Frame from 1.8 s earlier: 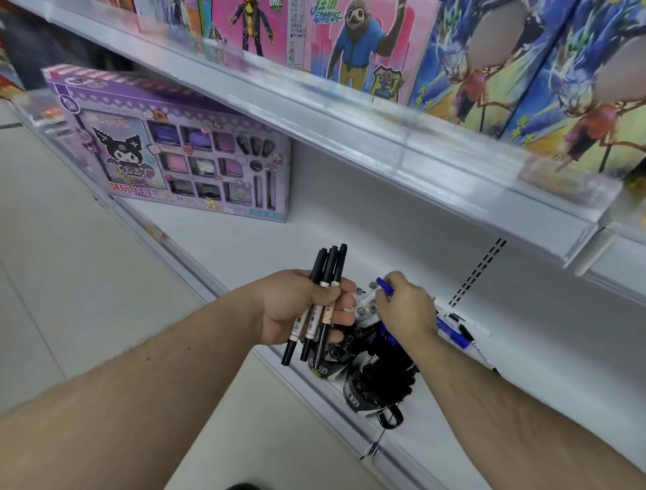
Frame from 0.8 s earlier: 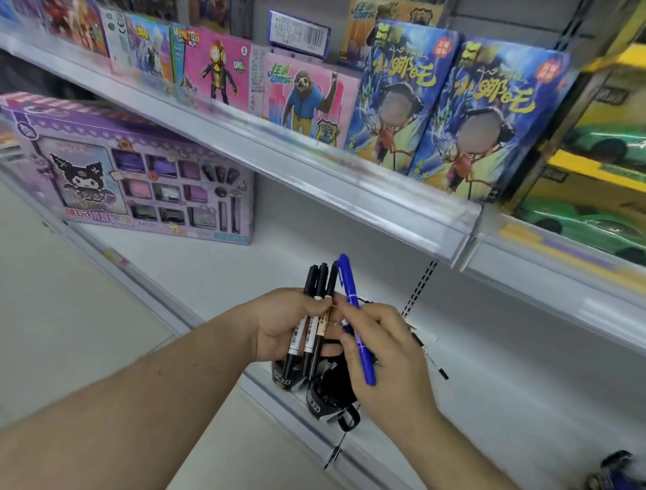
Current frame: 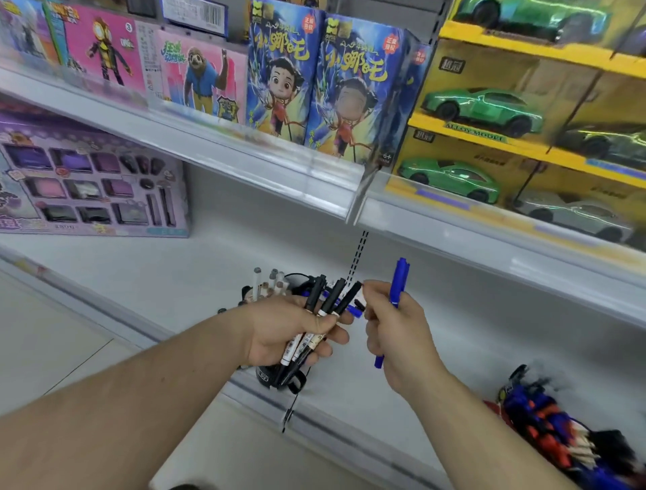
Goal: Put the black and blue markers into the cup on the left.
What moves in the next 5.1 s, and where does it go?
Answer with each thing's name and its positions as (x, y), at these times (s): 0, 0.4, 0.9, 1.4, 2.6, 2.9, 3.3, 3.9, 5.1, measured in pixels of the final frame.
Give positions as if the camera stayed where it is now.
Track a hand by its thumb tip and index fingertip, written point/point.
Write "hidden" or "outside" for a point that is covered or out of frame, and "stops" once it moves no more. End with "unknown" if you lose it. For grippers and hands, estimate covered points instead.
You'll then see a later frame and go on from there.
slim blue marker: (392, 311) (466, 323) (364, 304) (344, 284) (297, 289) (356, 288) (439, 356) (579, 388) hidden
black pen with beige barrel: (321, 333) (400, 333) (406, 379) (385, 351) (312, 347) (340, 353) (377, 327) (498, 364) (500, 360)
pair of white markers with black caps: (306, 328) (335, 345) (294, 343) (312, 312) (279, 305) hidden hidden hidden hidden
left hand: (336, 320)/(349, 323) (371, 326)/(380, 342) (340, 347)/(342, 362) (258, 263)/(257, 285) (256, 271)/(258, 285) (349, 354)/(348, 361) (384, 329)/(393, 337) (488, 382)/(503, 378) (514, 385)/(523, 372)
right hand: (364, 296)/(361, 296) (442, 304)/(442, 316) (338, 312)/(341, 315) (334, 288)/(350, 307) (281, 292)/(283, 309) (336, 288)/(326, 300) (429, 323)/(425, 342) (609, 359)/(601, 363) (544, 374)/(543, 391)

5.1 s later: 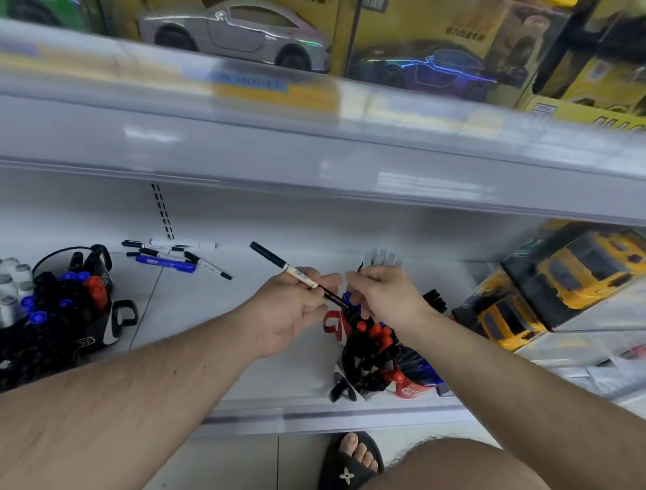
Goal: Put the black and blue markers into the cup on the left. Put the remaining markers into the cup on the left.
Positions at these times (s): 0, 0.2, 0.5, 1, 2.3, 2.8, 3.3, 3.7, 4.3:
black pen with beige barrel: (301, 277) (312, 280) (437, 267) (414, 316) hidden hidden hidden hidden hidden
thick blue marker: (166, 263) (166, 263) (166, 263) (166, 263) (166, 263) (174, 267) (187, 278) (181, 265) (185, 305)
white marker with gray tip: (184, 245) (184, 245) (184, 245) (184, 245) hidden hidden hidden hidden (214, 345)
white marker with black caps: (209, 266) (209, 266) (209, 266) (209, 266) (209, 266) (209, 266) (209, 266) (209, 266) (177, 342)
white marker with black caps: (153, 245) (153, 245) (153, 245) (153, 245) hidden hidden hidden (162, 243) (162, 271)
white marker with black caps: (165, 255) (165, 255) (165, 255) (165, 255) hidden hidden hidden (192, 277) (193, 312)
left hand: (321, 297)/(324, 281) (338, 295)/(338, 284) (365, 316)/(363, 294) (353, 324)/(355, 298) (121, 303)/(116, 295) (148, 317)/(149, 309) (146, 322)/(146, 317) (160, 327)/(161, 326) (145, 329)/(157, 347)
right hand: (347, 274)/(348, 292) (353, 290)/(348, 292) (478, 260)/(470, 256) (442, 300)/(433, 297) (168, 293)/(180, 272) (134, 274)/(161, 249) (148, 270)/(157, 269) (164, 259)/(168, 259) (166, 294)/(167, 296)

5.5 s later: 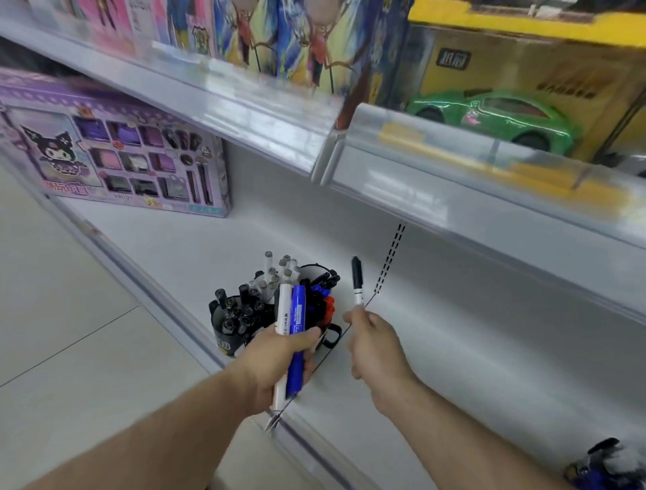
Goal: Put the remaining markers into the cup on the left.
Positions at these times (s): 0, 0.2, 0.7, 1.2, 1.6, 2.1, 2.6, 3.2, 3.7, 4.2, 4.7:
thick blue marker: (297, 338) (301, 313) (239, 228) (227, 250) (232, 251) (236, 250) (252, 250) (246, 255) (224, 248) (237, 242) (256, 231)
white marker with gray tip: (282, 343) (288, 324) (238, 239) (233, 264) (235, 264) (239, 263) (256, 260) (247, 266) (226, 261) (240, 256) (265, 250)
white marker with black caps: hidden hidden (230, 226) (225, 248) (229, 249) (233, 248) (251, 245) (240, 251) (218, 248) (232, 243) (257, 231)
white marker with black caps: (358, 296) (316, 324) (256, 241) (249, 264) (253, 265) (258, 261) (275, 262) (267, 265) (245, 258) (258, 254) (292, 247)
white marker with black caps: hidden hidden hidden hidden hidden hidden (310, 269) (310, 269) (310, 269) (312, 275) (328, 255)
black and white pen cup: (315, 277) (315, 277) (315, 277) (320, 278) (314, 275) (317, 279) (376, 294) (394, 298) stops
left hand: (324, 340)/(306, 346) (330, 311)/(322, 316) (265, 241)/(264, 240) (258, 266)/(254, 263) (262, 266)/(256, 263) (265, 264)/(261, 261) (285, 263)/(280, 260) (276, 265)/(276, 263) (252, 257)/(253, 255) (264, 251)/(265, 250) (299, 246)/(304, 249)
right hand: (354, 310)/(346, 334) (312, 331)/(300, 341) (356, 305)/(345, 289) (328, 301)/(343, 304) (327, 298)/(329, 305) (339, 289)/(335, 287) (379, 316)/(376, 316) (378, 310)/(382, 314) (337, 303)/(331, 298) (342, 308)/(343, 311) (364, 300)/(363, 297)

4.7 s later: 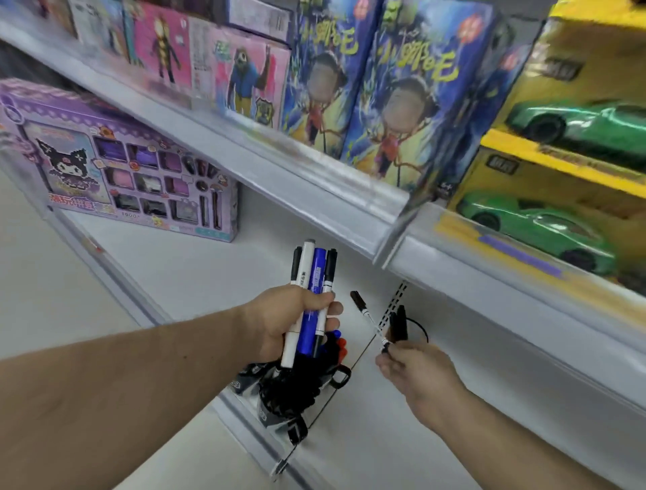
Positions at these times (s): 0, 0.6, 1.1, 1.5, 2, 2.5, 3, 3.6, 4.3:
thick blue marker: (313, 301) (331, 401) (318, 424) (244, 365) (226, 318) (226, 319) (239, 337) (248, 345) (260, 355)
white marker with gray tip: (299, 302) (304, 402) (298, 413) (244, 347) (213, 314) (213, 315) (226, 331) (235, 335) (246, 346)
white marker with black caps: (294, 284) (317, 339) (310, 378) (239, 336) (210, 295) (212, 296) (227, 310) (239, 312) (253, 324)
white marker with black caps: (325, 301) (354, 395) (345, 425) (358, 397) (285, 356) (280, 366) hidden hidden hidden
white marker with black caps: (370, 320) outside outside (354, 466) (268, 375) (261, 379) hidden hidden hidden
left hand: (333, 300)/(336, 303) (374, 435)/(373, 413) (347, 451)/(359, 439) (268, 375)/(264, 376) (247, 323)/(247, 322) (249, 325)/(247, 324) (264, 343)/(264, 346) (276, 346)/(280, 350) (283, 362)/(286, 364)
right hand: (385, 352)/(383, 348) (397, 414)/(392, 377) (393, 365)/(392, 350) (410, 376)/(401, 374) (307, 341)/(307, 345) (308, 375)/(298, 372) (259, 375)/(277, 336) (245, 378)/(247, 349) (324, 310)/(314, 331)

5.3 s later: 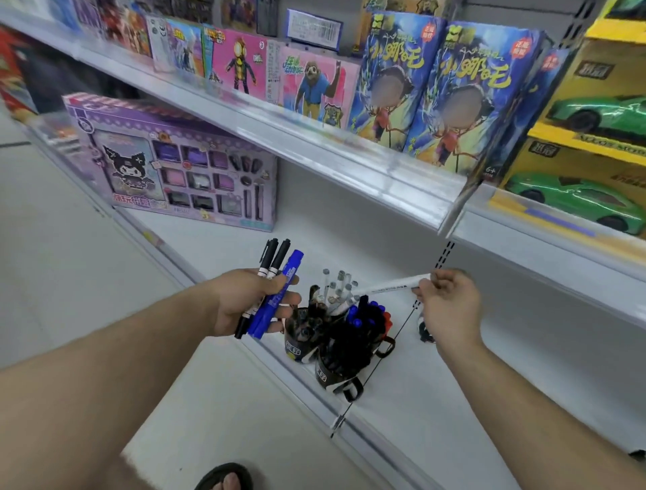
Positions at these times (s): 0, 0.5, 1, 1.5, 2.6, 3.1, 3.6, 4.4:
thick blue marker: (276, 294) (280, 297) (293, 299) (307, 332) (290, 297) (290, 300) (314, 310) (398, 282)
white marker with gray tip: (392, 285) (332, 286) hidden hidden hidden hidden hidden hidden
white marker with black caps: (257, 285) (262, 287) (275, 288) (315, 296) (341, 325) hidden hidden hidden
white marker with black caps: (266, 283) (271, 286) (285, 286) (324, 301) (345, 327) hidden hidden hidden
left hand: (289, 279)/(298, 287) (292, 284)/(300, 288) (304, 284)/(312, 291) (325, 327)/(324, 334) (308, 291)/(307, 291) (308, 294)/(308, 292) (333, 311)/(333, 303) (350, 282)/(325, 276)
right hand: (423, 279)/(428, 272) (341, 270)/(339, 269) (324, 253)/(321, 259) (335, 276)/(328, 271) (366, 305)/(359, 308) (303, 341)/(323, 315) (351, 275)/(342, 280) (427, 279)/(423, 271)

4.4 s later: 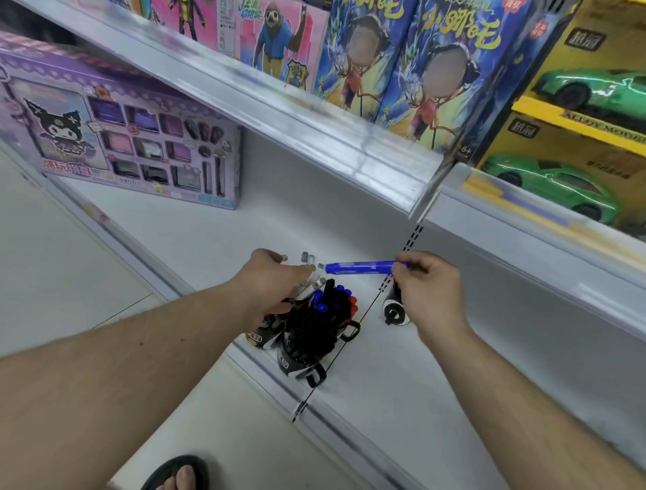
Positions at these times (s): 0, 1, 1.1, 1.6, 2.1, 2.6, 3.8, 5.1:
thick blue marker: (365, 268) (316, 293) (315, 294) (316, 288) (349, 278) (323, 289) (368, 285) (344, 308)
left hand: (313, 267)/(287, 261) (291, 266)/(278, 260) (290, 267)/(277, 261) (294, 274)/(284, 267) (299, 278)/(293, 271) (302, 283)/(295, 273) (302, 296)/(302, 293) (338, 311)/(344, 293)
right hand: (395, 265)/(391, 257) (335, 286)/(318, 282) (333, 284)/(318, 279) (327, 275)/(314, 277) (376, 269)/(360, 258) (345, 288)/(326, 280) (391, 248)/(375, 255) (349, 309)/(353, 283)

